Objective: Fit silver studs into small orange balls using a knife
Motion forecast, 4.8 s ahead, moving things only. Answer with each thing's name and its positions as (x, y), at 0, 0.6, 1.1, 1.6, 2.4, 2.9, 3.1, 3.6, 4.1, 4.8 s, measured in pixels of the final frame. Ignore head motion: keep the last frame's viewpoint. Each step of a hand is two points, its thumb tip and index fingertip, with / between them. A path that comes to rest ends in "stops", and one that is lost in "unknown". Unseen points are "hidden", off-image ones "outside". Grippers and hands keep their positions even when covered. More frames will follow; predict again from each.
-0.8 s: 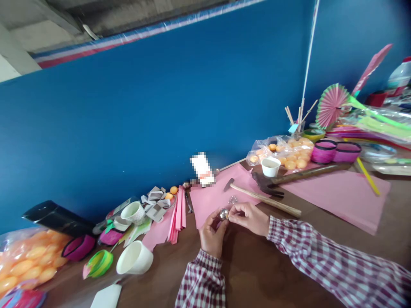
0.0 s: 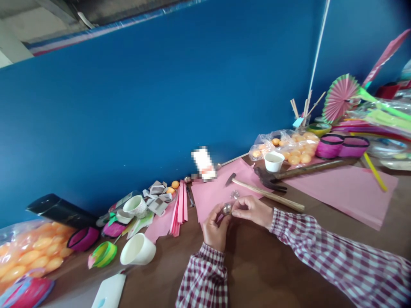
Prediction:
small orange ball with silver studs: (227, 209) (227, 209) (227, 209) (226, 209) (226, 206) (223, 206) (211, 205) (207, 205) (205, 207) (202, 207)
small hammer with light wooden handle: (265, 193) (265, 193) (265, 193) (265, 193) (265, 193) (265, 193) (257, 189) (245, 188) (237, 205) (237, 200)
left hand: (230, 216)/(224, 204) (229, 215)/(225, 204) (230, 215)/(226, 204) (228, 213)/(223, 203) (222, 211)/(221, 202) (218, 209)/(218, 204) (206, 208)/(208, 206) (204, 208)/(202, 203) stops
right hand: (233, 213)/(234, 214) (232, 213)/(227, 203) (232, 212)/(228, 204) (232, 210)/(226, 204) (231, 211)/(225, 201) (234, 208)/(226, 193) (252, 193)/(243, 184) (253, 194)/(245, 185) (244, 208)/(235, 196) (245, 208)/(234, 196)

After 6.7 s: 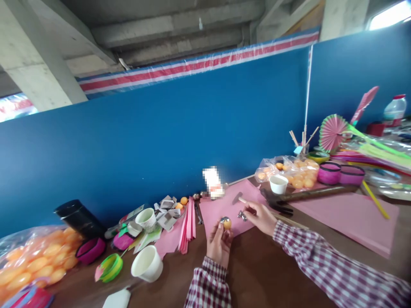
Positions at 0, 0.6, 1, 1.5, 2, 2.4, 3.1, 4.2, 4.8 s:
small orange ball with silver studs: (225, 223) (232, 224) stops
left hand: (222, 225)/(220, 221) (230, 225)/(227, 220) (232, 226)/(229, 220) stops
right hand: (245, 210)/(244, 214) (241, 224)/(239, 226) (242, 224)/(241, 227) (241, 225)/(241, 228) (241, 226)/(241, 230) (241, 226)/(241, 231) (241, 227)/(242, 231) (241, 227)/(235, 218) (240, 227)/(235, 219)

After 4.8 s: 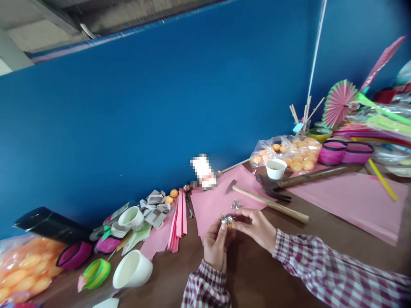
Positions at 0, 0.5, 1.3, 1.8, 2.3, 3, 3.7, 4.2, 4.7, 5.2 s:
small orange ball with silver studs: (227, 221) (226, 224) (228, 222) (227, 223) (205, 221) stops
small hammer with light wooden handle: (266, 202) (266, 202) (266, 202) (266, 202) (263, 201) (254, 202) (243, 218) (243, 218) (245, 215) (242, 219)
left hand: (226, 225)/(223, 215) (227, 226)/(227, 214) (223, 224)/(223, 215) (223, 224)/(223, 215) (211, 222)/(201, 213) (203, 220)/(200, 213) (200, 220)/(199, 213) (200, 221)/(202, 217) (200, 221)/(199, 216) (201, 221)/(198, 214)
right hand: (233, 225)/(227, 215) (235, 230)/(227, 219) (233, 224)/(228, 216) (233, 228)/(227, 216) (263, 208)/(254, 200) (266, 210)/(256, 200) (258, 226)/(243, 212) stops

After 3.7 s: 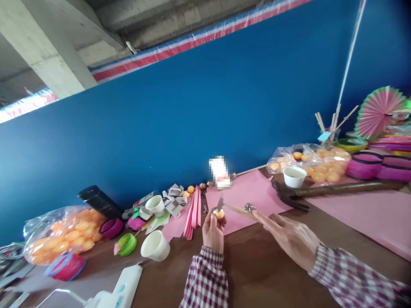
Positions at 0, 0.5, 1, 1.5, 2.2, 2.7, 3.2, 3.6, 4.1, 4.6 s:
small orange ball with silver studs: (219, 213) (217, 214) (218, 213) (220, 213) (223, 213) (223, 214) (224, 215) stops
small hammer with light wooden handle: (256, 218) (255, 218) (257, 215) (254, 218) (279, 204) (278, 205) (282, 208) stops
left hand: (215, 213)/(214, 208) (215, 215)/(216, 212) (214, 214)/(214, 210) (216, 214)/(213, 208) (220, 215)/(218, 212) (220, 215)/(219, 212) (222, 215)/(220, 213) stops
right hand: (269, 227)/(256, 211) (268, 227)/(256, 211) (269, 226)/(257, 209) (269, 227)/(256, 211) (287, 210)/(269, 197) (285, 209)/(275, 203) unknown

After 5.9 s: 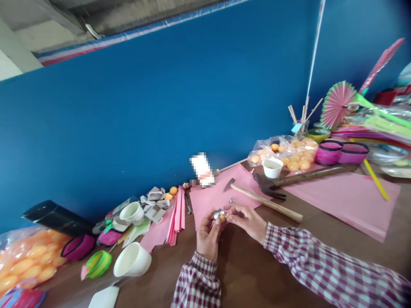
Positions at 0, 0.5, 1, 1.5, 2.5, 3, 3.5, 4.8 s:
small silver stud: (227, 214) (226, 214) (226, 215) (227, 217) (226, 217) (231, 234) (231, 234) (227, 214)
right hand: (228, 217)/(229, 219) (227, 218)/(228, 222) (227, 219)/(227, 222) (227, 220)/(229, 223) (228, 219)/(223, 211) (228, 216)/(227, 211) (237, 233)/(233, 235) (230, 214)/(229, 216)

